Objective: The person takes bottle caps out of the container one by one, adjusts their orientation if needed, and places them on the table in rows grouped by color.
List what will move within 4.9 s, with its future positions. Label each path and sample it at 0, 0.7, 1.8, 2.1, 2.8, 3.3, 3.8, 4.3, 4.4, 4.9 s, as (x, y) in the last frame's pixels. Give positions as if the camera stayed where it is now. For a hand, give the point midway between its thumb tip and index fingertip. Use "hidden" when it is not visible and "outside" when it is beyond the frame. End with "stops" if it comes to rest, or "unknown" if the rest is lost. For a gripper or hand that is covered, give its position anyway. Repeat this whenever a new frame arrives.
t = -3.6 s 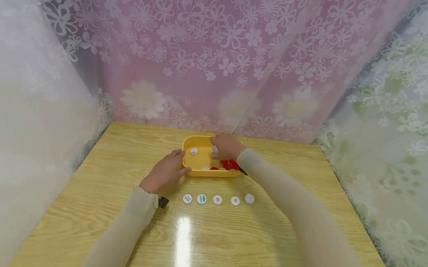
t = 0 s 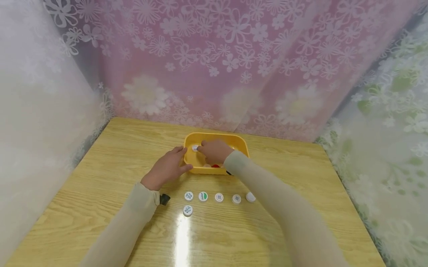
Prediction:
white bottle cap with gray square mark: (195, 148) hidden (215, 154) (217, 160) (210, 198) (206, 208) (205, 211) stops
right hand: (207, 155) (203, 155) (217, 154) (218, 162) (215, 197) (211, 208) (211, 213) (208, 213) (209, 208) (229, 164)

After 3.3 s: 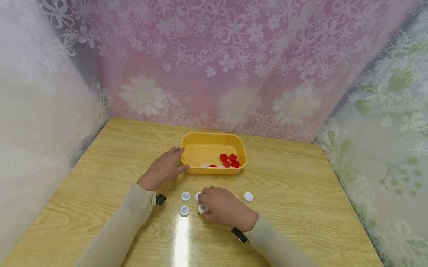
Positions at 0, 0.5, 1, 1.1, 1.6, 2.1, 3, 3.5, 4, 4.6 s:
white bottle cap with red lettering: (204, 165) (204, 165) (204, 165) (204, 165) (204, 165) (204, 165) (204, 165) (209, 158) (207, 158) (200, 160)
right hand: (208, 208) (208, 213) (205, 213) (205, 208) (226, 164) (225, 165) (212, 159) (215, 163) (219, 159) (206, 164)

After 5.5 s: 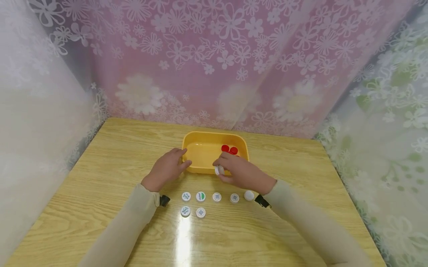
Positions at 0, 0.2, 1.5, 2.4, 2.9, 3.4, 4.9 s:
white bottle cap with red lettering: (219, 171) (226, 189) (216, 213) stops
right hand: (221, 172) (227, 190) (224, 215) (238, 155) (240, 155) (236, 162) (233, 163)

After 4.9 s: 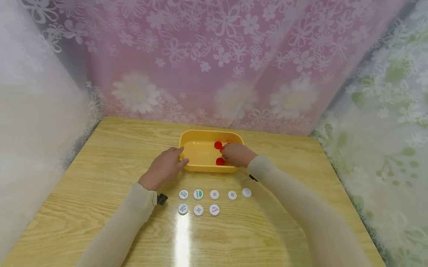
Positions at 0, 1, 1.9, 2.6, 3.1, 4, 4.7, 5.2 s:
right hand: (230, 160) (229, 155) (241, 212) (237, 215) (235, 215) (237, 159) (238, 163) (236, 164)

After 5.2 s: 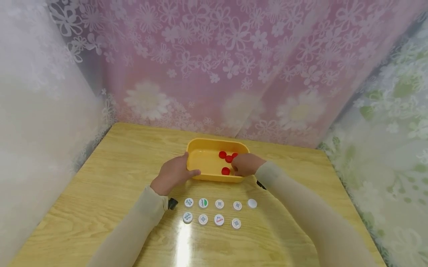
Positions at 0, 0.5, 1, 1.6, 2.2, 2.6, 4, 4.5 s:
white bottle cap with gray square mark: hidden hidden hidden (238, 165) (252, 180) (261, 204) (257, 226) (257, 225)
right hand: (243, 173) (243, 175) (242, 177) (241, 166) (254, 181) (262, 206) (260, 228) (237, 230)

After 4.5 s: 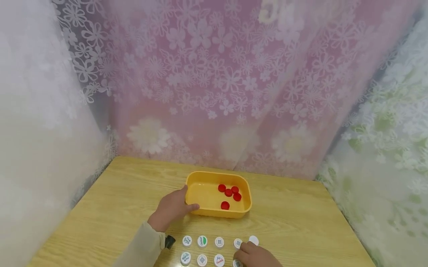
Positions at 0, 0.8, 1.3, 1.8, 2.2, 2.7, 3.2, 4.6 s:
red bottle cap: (228, 193) (228, 193) (228, 193) (228, 193) (227, 190) (224, 189) (218, 187) outside
right hand: (237, 265) (247, 204) (236, 187) (235, 190) (233, 191) (231, 190) (223, 191) outside

